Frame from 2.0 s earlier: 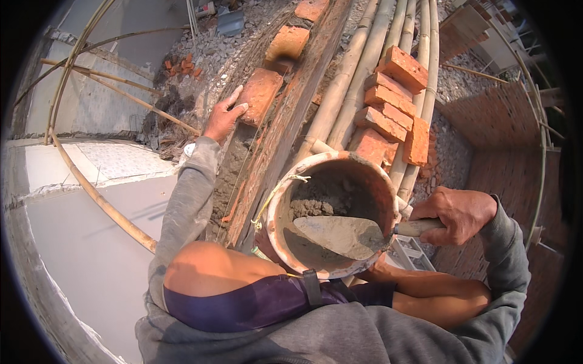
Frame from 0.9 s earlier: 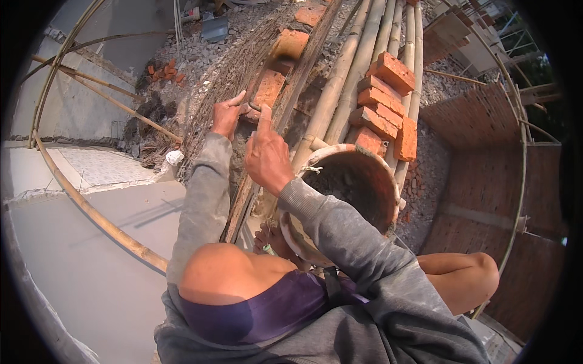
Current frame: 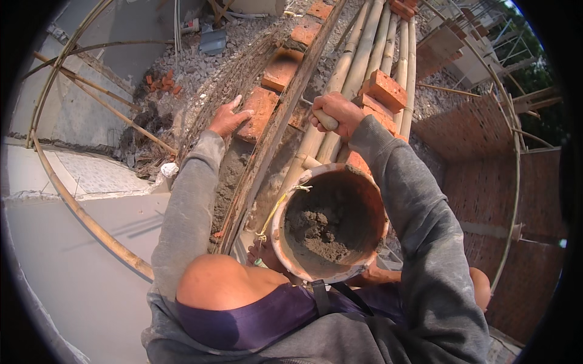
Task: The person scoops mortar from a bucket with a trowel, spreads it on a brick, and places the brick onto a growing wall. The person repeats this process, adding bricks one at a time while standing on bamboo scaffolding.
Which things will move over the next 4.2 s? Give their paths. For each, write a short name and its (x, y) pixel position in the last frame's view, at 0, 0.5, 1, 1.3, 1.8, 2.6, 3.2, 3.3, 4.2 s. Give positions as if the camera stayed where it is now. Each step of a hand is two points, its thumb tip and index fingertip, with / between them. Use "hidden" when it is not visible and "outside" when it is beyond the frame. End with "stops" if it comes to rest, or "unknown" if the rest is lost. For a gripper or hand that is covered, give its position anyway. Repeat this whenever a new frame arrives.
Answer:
steel trowel with wooden handle: (317, 113) (309, 54) (260, 55) (255, 83) (230, 118) (364, 205) (352, 207) (345, 214) (349, 157)
left hand: (251, 112)/(241, 97) (268, 122)/(255, 102) (304, 122)/(293, 100) (303, 122)/(295, 105) (302, 123)/(293, 106) (249, 126)/(243, 113) (249, 126)/(245, 110) (249, 126)/(244, 110) (248, 92)/(245, 82)
right hand: (313, 106)/(310, 112) (362, 77)/(338, 80) (280, 40)/(280, 39) (265, 66)/(268, 63) (237, 92)/(243, 78) (415, 228)/(423, 220) (376, 242)/(384, 236) (368, 245)/(379, 243) (399, 188)/(404, 197)

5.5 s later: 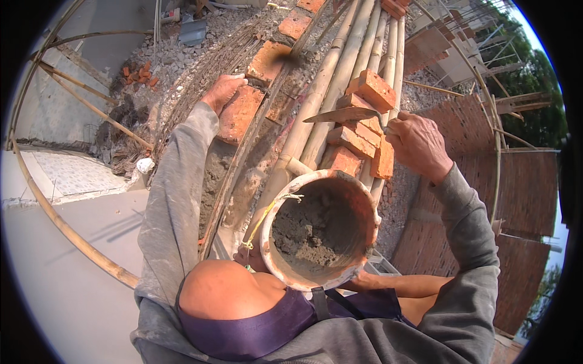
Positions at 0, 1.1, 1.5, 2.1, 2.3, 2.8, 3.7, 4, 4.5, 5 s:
steel trowel with wooden handle: (348, 116) (309, 101) (299, 96) (310, 92) (298, 91) (383, 168) (343, 244) (353, 186) (281, 69) (282, 81)
left hand: (245, 81)/(249, 81) (258, 74)/(250, 72) (256, 73)/(247, 70) (253, 75)/(246, 69) (248, 93)/(234, 78) (249, 96)/(239, 79) (244, 84)/(241, 72) (242, 70)/(247, 74) (231, 65)/(246, 68) (231, 66)/(247, 67)
right hand: (396, 139)/(399, 136) (314, 110)/(312, 115) (304, 105)/(302, 112) (306, 104)/(307, 111) (306, 99)/(303, 104) (436, 196)/(439, 195) (387, 245)/(390, 238) (404, 205)/(402, 194) (320, 110)/(321, 99) (321, 120)/(321, 110)

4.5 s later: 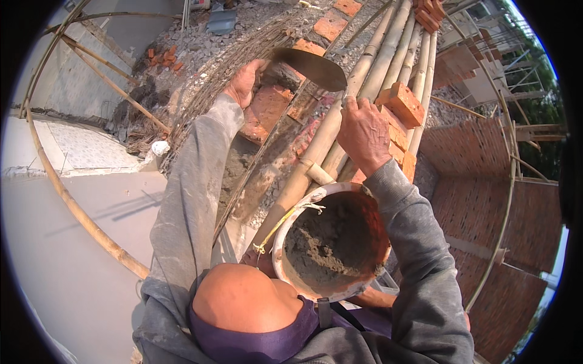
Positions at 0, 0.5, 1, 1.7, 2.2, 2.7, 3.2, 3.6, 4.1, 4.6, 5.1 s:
steel trowel with wooden handle: (314, 70) (313, 83) (304, 94) (262, 148) (262, 54) (310, 18) (366, 136) (338, 96) (313, 96) (328, 139) (336, 125)
left hand: (261, 60)/(277, 64) (261, 60)/(278, 64) (280, 70)/(281, 65) (194, 127)/(213, 114) (268, 125)/(249, 103) (236, 113)/(227, 100) (258, 120)/(244, 99) (264, 125)/(251, 101) (266, 122)/(250, 103) (259, 120)/(246, 100) (264, 113)/(254, 89)
right hand: (350, 119)/(352, 107) (349, 128)/(351, 118) (331, 122)/(339, 127) (318, 154)/(331, 158) (312, 46)/(309, 45) (377, 25)/(376, 20) (428, 163)/(432, 161) (384, 134)/(389, 141) (391, 142)/(390, 131) (334, 137)/(335, 147) (356, 136)/(367, 135)

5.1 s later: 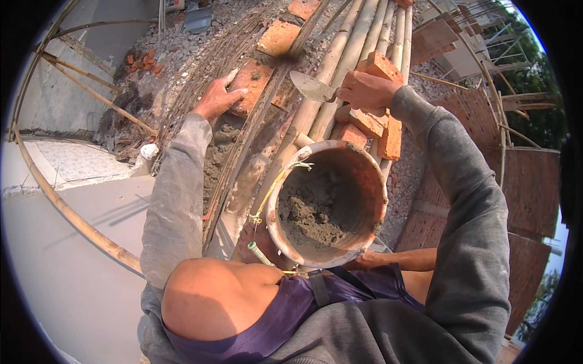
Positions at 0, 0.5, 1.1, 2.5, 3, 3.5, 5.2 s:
steel trowel with wooden handle: (315, 89) (281, 88) (311, 49) (349, 207) (338, 220) (340, 210) (340, 210)
left hand: (246, 91)/(235, 71) (248, 91)/(237, 72) (249, 92)/(236, 70) (307, 181)/(318, 156) (306, 176)/(314, 156) (222, 174)/(215, 148) (222, 151)/(215, 112)
right hand: (336, 101)/(347, 99) (320, 82)/(322, 86) (352, 54)/(354, 52) (391, 217)/(391, 210) (377, 236)/(375, 233) (390, 125)/(389, 104) (350, 119)/(349, 112)

